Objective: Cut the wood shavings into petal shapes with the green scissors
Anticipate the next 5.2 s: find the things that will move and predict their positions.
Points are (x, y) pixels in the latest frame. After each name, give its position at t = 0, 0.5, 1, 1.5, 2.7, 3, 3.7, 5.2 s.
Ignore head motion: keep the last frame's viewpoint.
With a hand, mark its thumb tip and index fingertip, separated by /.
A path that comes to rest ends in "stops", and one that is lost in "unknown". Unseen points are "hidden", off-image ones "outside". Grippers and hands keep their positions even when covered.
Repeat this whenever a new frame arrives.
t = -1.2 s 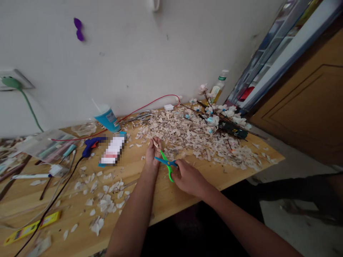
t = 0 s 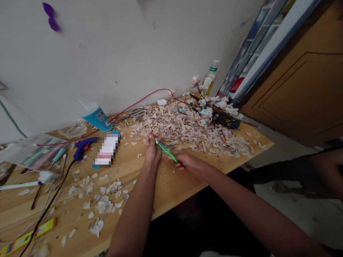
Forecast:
green and blue scissors: (168, 153) (168, 149) (164, 149) (173, 147) (173, 155) (175, 154) (179, 151) (185, 155)
right hand: (170, 157)/(172, 160) (170, 152)/(169, 156) (163, 150)/(165, 157) (177, 150)/(175, 155) (176, 163)/(174, 164) (176, 161)/(177, 163) (189, 157)/(188, 148) (193, 162)/(194, 153)

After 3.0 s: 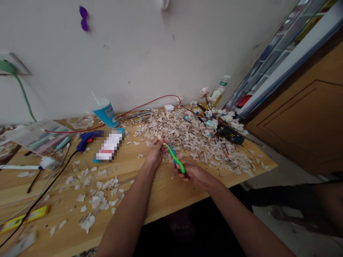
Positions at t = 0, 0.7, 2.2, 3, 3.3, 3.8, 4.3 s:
green and blue scissors: (176, 159) (181, 157) (185, 162) (182, 166) (182, 165) (188, 160) (186, 154)
left hand: (164, 139)/(163, 139) (168, 147)/(168, 149) (174, 152)/(172, 152) (178, 159)/(176, 160) (179, 158)/(178, 157) (176, 155)/(176, 152) (163, 138)/(163, 143)
right hand: (177, 167)/(177, 169) (190, 165)/(190, 156) (193, 170)/(195, 161) (189, 172)/(189, 164) (189, 171)/(188, 163) (198, 165)/(199, 164) (193, 164)/(190, 159)

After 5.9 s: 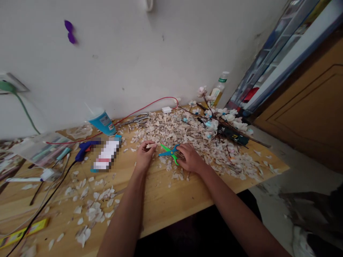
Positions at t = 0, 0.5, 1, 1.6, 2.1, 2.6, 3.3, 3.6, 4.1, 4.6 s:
pale wood shaving: (152, 146) (154, 145) (158, 146) (159, 148) (157, 146) (155, 146) (156, 146) stops
left hand: (156, 145)/(154, 143) (157, 144)/(157, 140) (164, 148)/(163, 142) (164, 154)/(166, 146) (162, 147)/(162, 146) (160, 145)/(157, 145) (162, 147)/(161, 146) (162, 146)/(160, 146) (165, 148)/(164, 149) (162, 146)/(160, 146)

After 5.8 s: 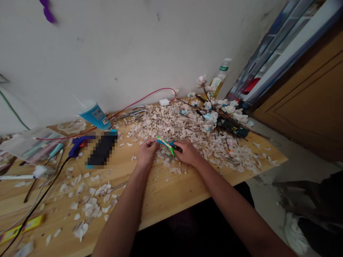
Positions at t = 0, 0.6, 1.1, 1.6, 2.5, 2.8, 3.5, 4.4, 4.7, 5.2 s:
green and blue scissors: (168, 145) (169, 146) (171, 144) (166, 146) (168, 145) (170, 144) (167, 151) (168, 150) (169, 151) (173, 150)
pale wood shaving: (154, 141) (155, 142) (158, 142) (155, 145) (155, 145) (155, 144) (152, 146) (154, 148) (156, 147) (158, 145)
right hand: (174, 151)/(173, 149) (176, 151)/(174, 149) (177, 148)/(175, 148) (172, 154)/(173, 150) (175, 151)/(174, 151) (176, 149)/(174, 149) (167, 159)/(170, 156) (171, 159)/(174, 158) (171, 160)/(173, 158) (175, 157)/(177, 159)

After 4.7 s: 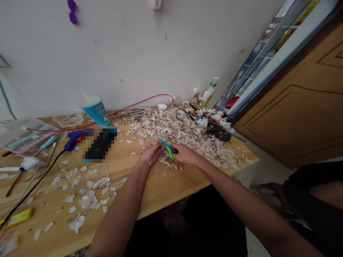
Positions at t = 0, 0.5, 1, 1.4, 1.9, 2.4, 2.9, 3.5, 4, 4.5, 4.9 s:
green and blue scissors: (168, 148) (171, 148) (169, 149) (172, 148) (171, 150) (172, 148) (171, 150) (179, 144) (171, 148) stops
pale wood shaving: (156, 143) (158, 141) (158, 142) (161, 140) (161, 142) (163, 141) (163, 141) (162, 140) (164, 141) stops
left hand: (163, 142)/(161, 142) (163, 140)/(162, 141) (166, 143)/(164, 146) (167, 143)/(167, 144) (169, 144)/(167, 145) (170, 143)/(169, 146) (171, 145)/(168, 148) (166, 140)/(165, 139) (171, 142)/(168, 143) stops
right hand: (169, 155)/(171, 155) (172, 153)/(174, 155) (168, 156)/(170, 157) (172, 156)/(174, 158) (169, 158)/(171, 157) (171, 155)/(172, 158) (169, 158)/(172, 159) (176, 152)/(177, 156) (169, 157)/(173, 158) (172, 156)/(175, 156) (172, 156)/(174, 157)

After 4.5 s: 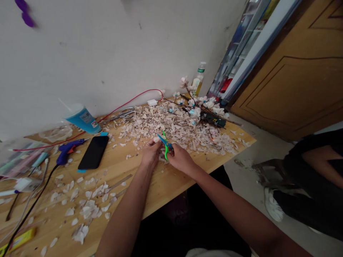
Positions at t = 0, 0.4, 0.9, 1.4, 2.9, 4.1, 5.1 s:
green and blue scissors: (166, 143) (165, 144) (166, 145) (167, 145) (169, 145) (173, 147) (174, 148)
pale wood shaving: (156, 139) (156, 140) (157, 139) (157, 138) (159, 140) (163, 141) (164, 143)
left hand: (163, 141)/(161, 140) (163, 141)/(161, 140) (163, 141)/(160, 140) (163, 140)/(162, 140) (165, 140)/(165, 142) (169, 143)/(168, 145) (171, 144)/(170, 146)
right hand: (167, 153)/(170, 153) (168, 153)/(170, 154) (168, 154)/(170, 154) (169, 153)/(171, 153) (173, 152)/(174, 152) (176, 154)/(178, 153) (179, 155)/(180, 155)

